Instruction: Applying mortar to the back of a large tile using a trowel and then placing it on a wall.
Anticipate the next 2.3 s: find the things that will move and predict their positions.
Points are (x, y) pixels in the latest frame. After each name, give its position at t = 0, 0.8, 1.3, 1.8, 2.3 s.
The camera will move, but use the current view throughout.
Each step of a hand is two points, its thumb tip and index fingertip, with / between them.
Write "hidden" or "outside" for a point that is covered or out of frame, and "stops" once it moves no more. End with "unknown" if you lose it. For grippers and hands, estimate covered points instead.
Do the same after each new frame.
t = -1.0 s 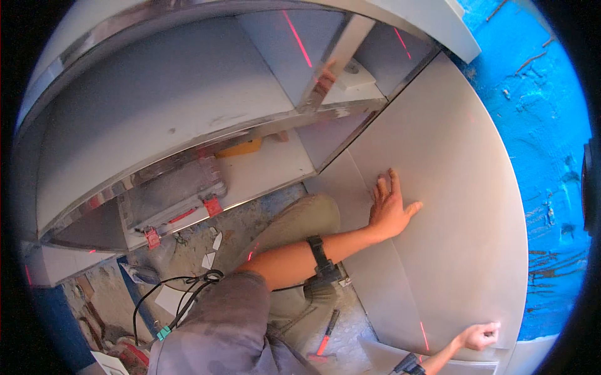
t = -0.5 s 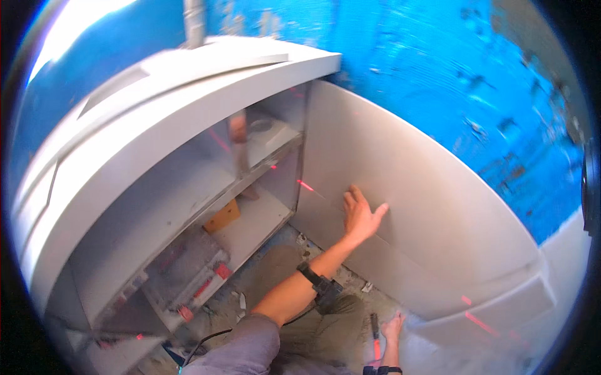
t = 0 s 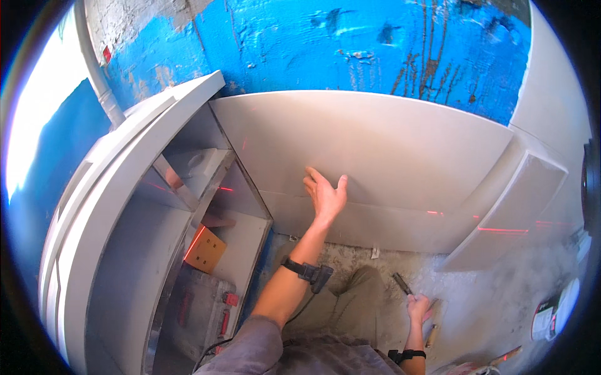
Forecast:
left hand: (346, 177)/(309, 168) (295, 152)/(273, 137) (276, 138)/(251, 127) (285, 132)/(256, 117) (288, 127)/(256, 112)
right hand: (410, 297)/(414, 300) (437, 185)/(452, 173) (438, 162)/(455, 145) (445, 153)/(475, 137) (448, 158)/(477, 141)

